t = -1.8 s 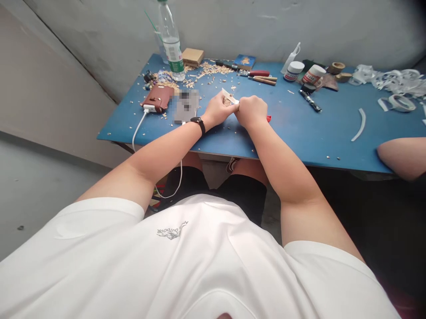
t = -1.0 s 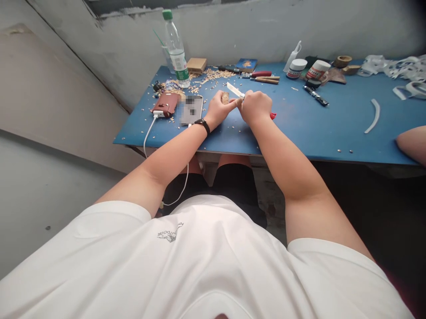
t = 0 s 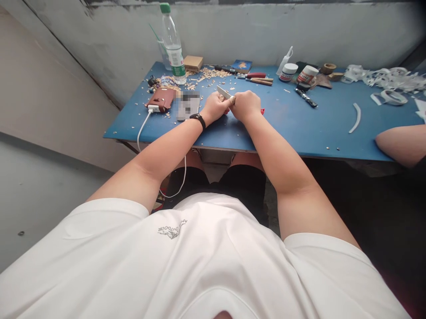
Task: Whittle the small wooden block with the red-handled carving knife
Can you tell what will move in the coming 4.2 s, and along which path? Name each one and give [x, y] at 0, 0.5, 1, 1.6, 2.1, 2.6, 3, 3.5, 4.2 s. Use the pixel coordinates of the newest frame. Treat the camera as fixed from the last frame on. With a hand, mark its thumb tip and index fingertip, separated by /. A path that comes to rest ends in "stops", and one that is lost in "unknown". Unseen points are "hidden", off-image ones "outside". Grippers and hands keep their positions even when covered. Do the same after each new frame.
small wooden block: [222, 97] [223, 97] [222, 94] [220, 88] [222, 93] [218, 95] stops
red-handled carving knife: [237, 100] [236, 101] [239, 97] [237, 81] [234, 97] [233, 98] [233, 100] [233, 98] [234, 96]
left hand: [245, 97]/[227, 104] [241, 101]/[230, 102] [242, 97]/[225, 99] [236, 86]/[227, 89] [233, 99]/[227, 100] [231, 99]/[224, 97] [232, 103]/[223, 103] [232, 94]/[223, 98] [239, 96]/[221, 99]
right hand: [227, 99]/[230, 105] [227, 107]/[228, 105] [226, 97]/[231, 100] [229, 88]/[229, 91] [228, 103]/[227, 105] [227, 101]/[229, 103] [227, 104]/[229, 104] [226, 100]/[228, 100] [225, 100]/[229, 101]

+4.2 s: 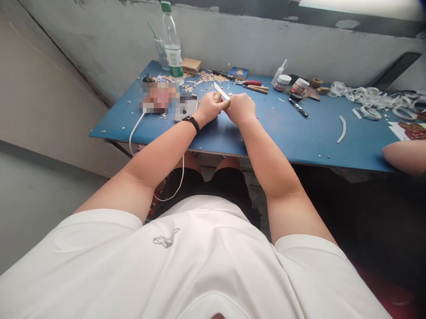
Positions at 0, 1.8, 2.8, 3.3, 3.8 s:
left hand: [238, 102]/[220, 104] [230, 103]/[222, 101] [230, 111]/[218, 107] unknown

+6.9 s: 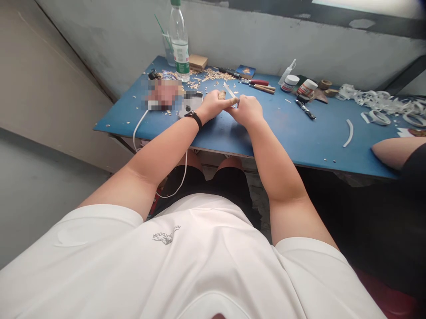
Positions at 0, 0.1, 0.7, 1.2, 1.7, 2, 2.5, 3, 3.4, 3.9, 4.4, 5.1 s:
red-handled carving knife: [238, 101] [236, 103] [237, 103] [238, 104] [236, 103] [236, 103] [237, 101] [238, 102] [237, 102] [246, 91] [268, 85] [279, 97]
left hand: [238, 101]/[219, 102] [236, 101]/[221, 105] [235, 103]/[220, 105] [235, 104]/[222, 105] [238, 105]/[229, 102] [235, 105]/[228, 108] [233, 103]/[228, 103] [240, 101]/[226, 103] [241, 103]/[229, 107] [236, 102]/[225, 99] [243, 94]/[226, 99] [227, 103]/[227, 90]
right hand: [220, 105]/[230, 107] [221, 108]/[229, 109] [219, 102]/[228, 107] [225, 105]/[232, 109] [226, 109]/[226, 109] [224, 110]/[225, 110] [225, 101]/[230, 105] [228, 105]/[232, 107] [224, 108]/[236, 106] [230, 92]/[250, 94] [246, 90]/[258, 88] [265, 85]/[277, 97]

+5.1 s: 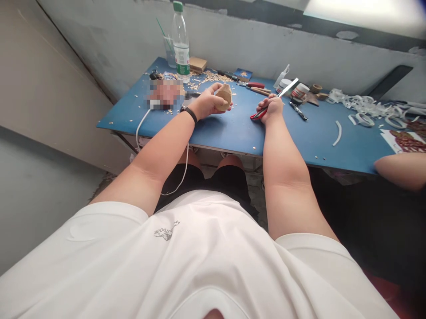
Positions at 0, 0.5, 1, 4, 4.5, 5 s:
small wooden block: [224, 97] [222, 97] [228, 97] [227, 94] [224, 92] [225, 85]
red-handled carving knife: [275, 99] [276, 99] [247, 87] [262, 86] [258, 99] [252, 87]
left hand: [226, 104]/[226, 92] [225, 104]/[223, 93] [243, 103]/[232, 96] [237, 96]/[230, 90] [227, 76]/[227, 85] [223, 81]/[218, 76]
right hand: [262, 88]/[273, 99] [261, 92]/[272, 99] [225, 94]/[243, 92] [240, 87]/[254, 93] [250, 93]/[257, 90] [233, 89]/[241, 88]

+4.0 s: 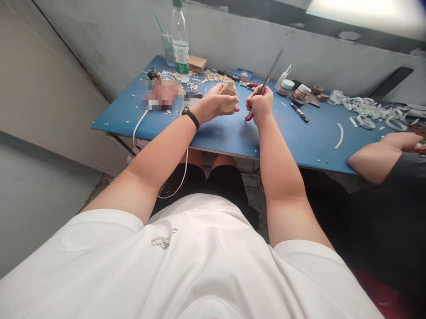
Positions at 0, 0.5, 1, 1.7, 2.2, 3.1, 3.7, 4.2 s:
small wooden block: [228, 96] [224, 94] [225, 86] [220, 81] [222, 80] [230, 84] [232, 82] [230, 87]
red-handled carving knife: [263, 88] [258, 100] [253, 88] [239, 98] [250, 89] [249, 91] [250, 91] [247, 92]
left hand: [238, 98]/[231, 91] [228, 77]/[227, 87] [224, 82]/[219, 77] [225, 72]/[223, 78] [224, 87]/[222, 78] [228, 92]/[224, 83] [229, 97]/[234, 85] [236, 106]/[233, 84]
right hand: [240, 88]/[255, 94] [250, 95]/[258, 91] [234, 91]/[242, 90] [225, 105]/[227, 94] [238, 88]/[238, 89] [232, 92]/[241, 97] [231, 83]/[242, 94] [228, 95]/[239, 99]

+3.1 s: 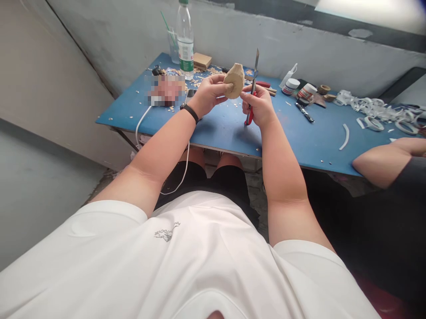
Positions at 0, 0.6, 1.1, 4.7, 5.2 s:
small wooden block: [234, 82] [236, 80] [234, 84] hidden [226, 101]
red-handled carving knife: [253, 89] [255, 89] [251, 90] [236, 108] [236, 107]
left hand: [232, 90]/[228, 81] [232, 94]/[238, 82] [240, 104]/[237, 82] unknown
right hand: [236, 89]/[245, 94] [235, 81]/[246, 92] [232, 93]/[243, 97] [225, 112]/[228, 116] [223, 107]/[230, 113]

